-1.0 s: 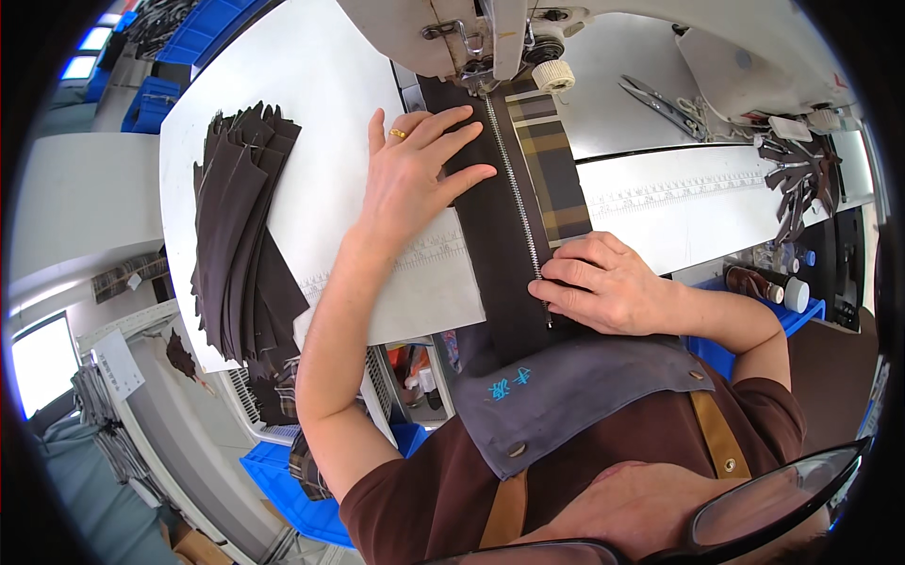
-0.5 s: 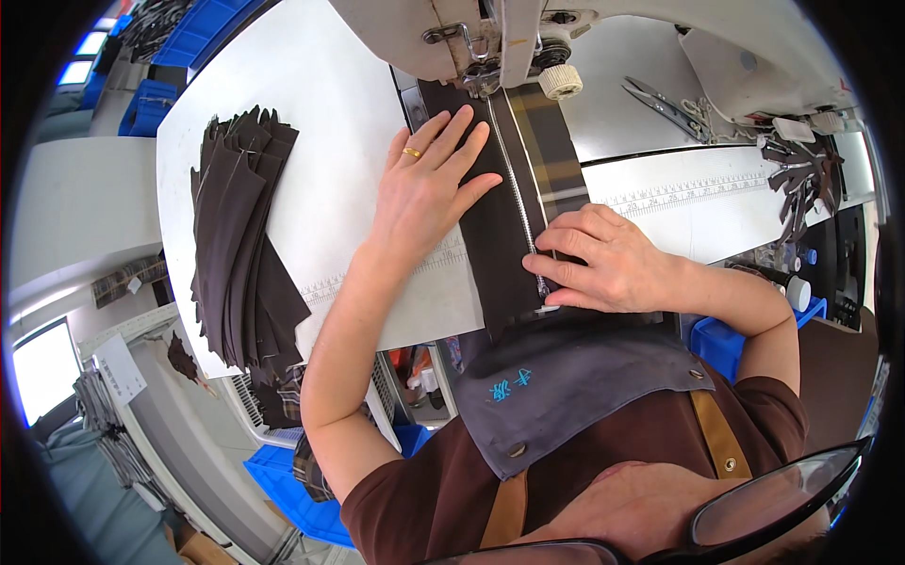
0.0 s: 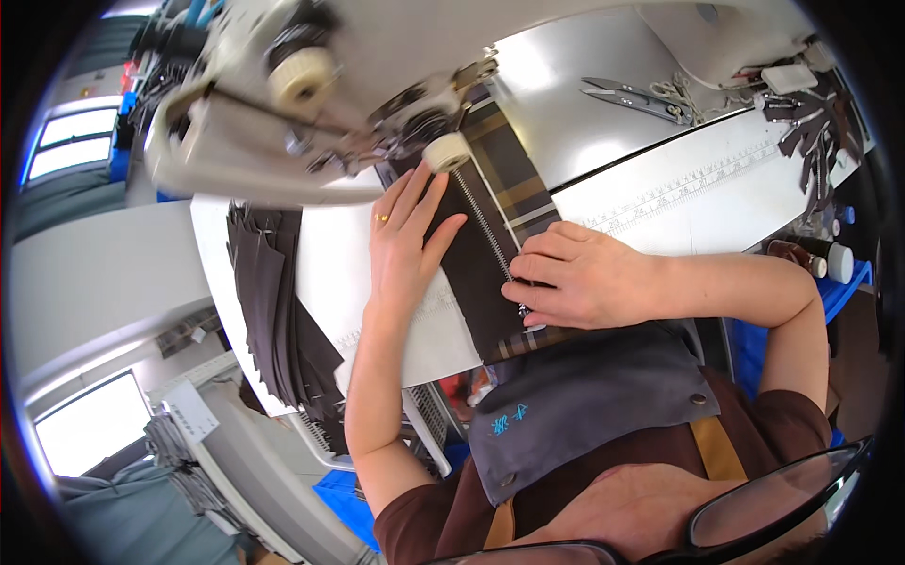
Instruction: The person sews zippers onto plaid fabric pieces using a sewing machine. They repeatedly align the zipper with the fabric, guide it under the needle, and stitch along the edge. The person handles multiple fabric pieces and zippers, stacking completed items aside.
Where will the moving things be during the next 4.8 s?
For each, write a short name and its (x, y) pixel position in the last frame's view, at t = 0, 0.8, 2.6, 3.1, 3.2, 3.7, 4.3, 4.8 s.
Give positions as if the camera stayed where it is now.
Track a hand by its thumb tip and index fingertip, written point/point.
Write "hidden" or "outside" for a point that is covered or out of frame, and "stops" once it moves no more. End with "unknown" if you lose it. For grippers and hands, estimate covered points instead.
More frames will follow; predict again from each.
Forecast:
plaid fabric piece with zipper and dark brown panel: (484, 226) (486, 228) (510, 211) (443, 224) (456, 224) (459, 273) (423, 249) (422, 243)
metal scissors: (641, 97) (641, 97) (641, 97) (641, 97) (641, 97) (640, 104) (521, 175) (463, 142)
left hand: (453, 215)/(440, 171) (444, 212)/(437, 174) (415, 157)/(401, 157) (395, 167)/(370, 166) (450, 191)/(402, 170) (439, 191)/(425, 158) (409, 164)/(405, 163) (411, 158)/(409, 158)

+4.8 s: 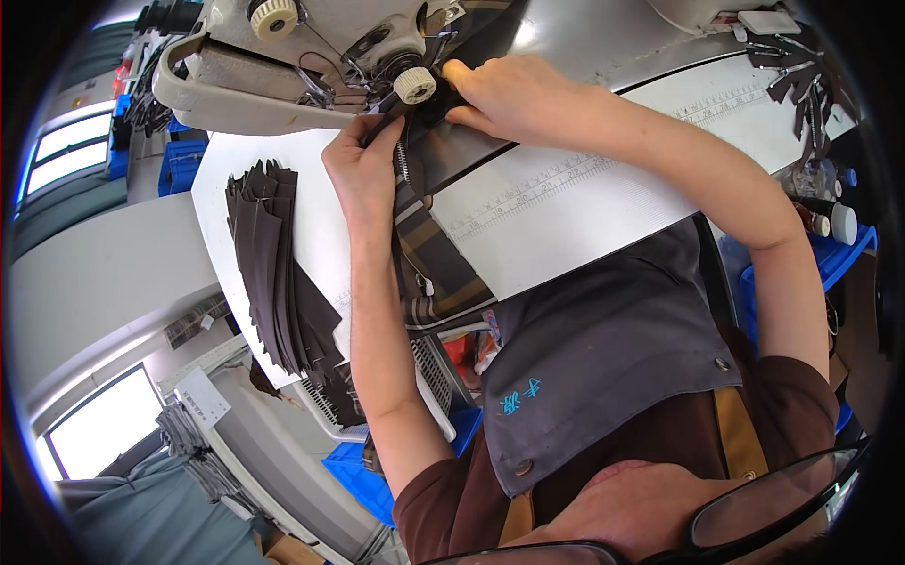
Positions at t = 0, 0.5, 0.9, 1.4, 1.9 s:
plaid fabric piece with zipper and dark brown panel: (412, 198) (411, 199) (413, 196) (517, 194) (507, 196)
metal scissors: (445, 97) (440, 99) (438, 100) (645, 116) (706, 71)
left hand: (396, 116)/(394, 118) (400, 118)/(396, 120) (402, 121)/(396, 121) (474, 269)/(480, 249) (480, 287)/(480, 259)
right hand: (450, 114)/(479, 88) (444, 110)/(464, 89) (445, 112)/(462, 92) (628, 131)/(645, 110) (696, 74)/(695, 48)

